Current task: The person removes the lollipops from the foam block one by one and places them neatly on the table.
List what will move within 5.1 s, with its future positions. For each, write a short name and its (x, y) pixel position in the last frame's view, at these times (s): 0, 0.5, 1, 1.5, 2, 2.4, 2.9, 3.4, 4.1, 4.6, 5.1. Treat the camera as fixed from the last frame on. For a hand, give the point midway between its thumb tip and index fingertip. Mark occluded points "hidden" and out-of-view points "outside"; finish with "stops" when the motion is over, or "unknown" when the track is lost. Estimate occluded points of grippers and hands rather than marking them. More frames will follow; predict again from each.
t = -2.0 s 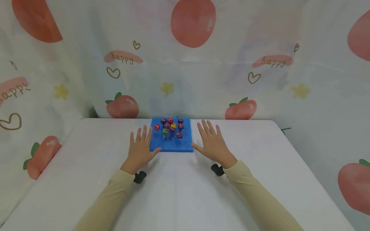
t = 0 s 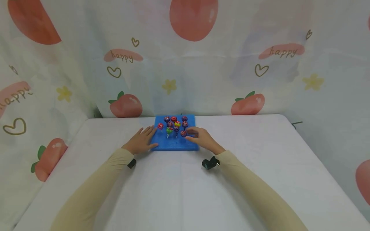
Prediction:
purple lollipop: (184, 134) (184, 134) (184, 134) (184, 134) (184, 132) (186, 131) (193, 126) (207, 128) (207, 135) (204, 138) (203, 138)
right hand: (192, 134) (192, 136) (192, 135) (191, 136) (191, 136) (191, 134) (199, 132) (213, 136) (214, 143) (212, 144) (211, 145)

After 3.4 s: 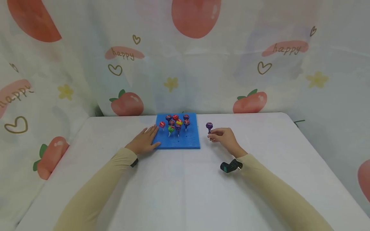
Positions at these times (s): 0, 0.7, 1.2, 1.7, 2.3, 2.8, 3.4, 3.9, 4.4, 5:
purple lollipop: (209, 126) (209, 134) (206, 137) stops
right hand: (215, 134) (216, 141) (214, 143) (212, 144) (214, 144) (214, 145) (216, 143) (209, 130) (193, 131) (187, 132)

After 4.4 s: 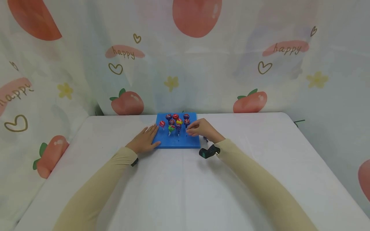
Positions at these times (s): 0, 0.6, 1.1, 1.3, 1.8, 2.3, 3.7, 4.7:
purple lollipop: (178, 127) (178, 127) (178, 127) (179, 126) (179, 125) (183, 123) (217, 132) (215, 135)
right hand: (193, 130) (187, 131) (186, 132) (185, 132) (186, 131) (189, 128) (225, 139) (223, 141)

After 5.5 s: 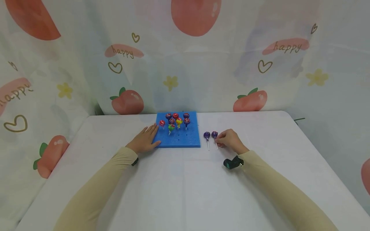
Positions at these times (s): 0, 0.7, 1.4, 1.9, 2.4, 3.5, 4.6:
right hand: (223, 141) (225, 143) (215, 126) (201, 124) (196, 125) (194, 126) (193, 122)

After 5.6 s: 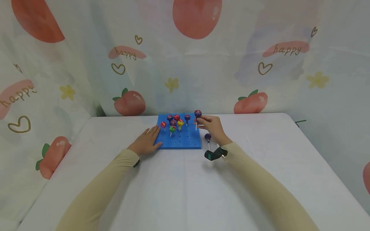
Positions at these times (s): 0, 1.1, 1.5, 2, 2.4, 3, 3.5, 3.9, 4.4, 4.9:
purple lollipop: (198, 114) (219, 121) (223, 126) (225, 131) (224, 134) stops
right hand: (204, 118) (225, 125) (230, 130) (232, 135) (232, 139) stops

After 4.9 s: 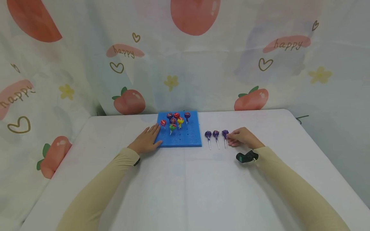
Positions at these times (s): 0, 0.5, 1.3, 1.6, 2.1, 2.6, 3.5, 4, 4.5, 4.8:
right hand: (233, 138) (232, 140) (233, 138) (232, 139) (231, 141) (232, 141) (233, 141) (235, 133) (211, 117) (201, 113)

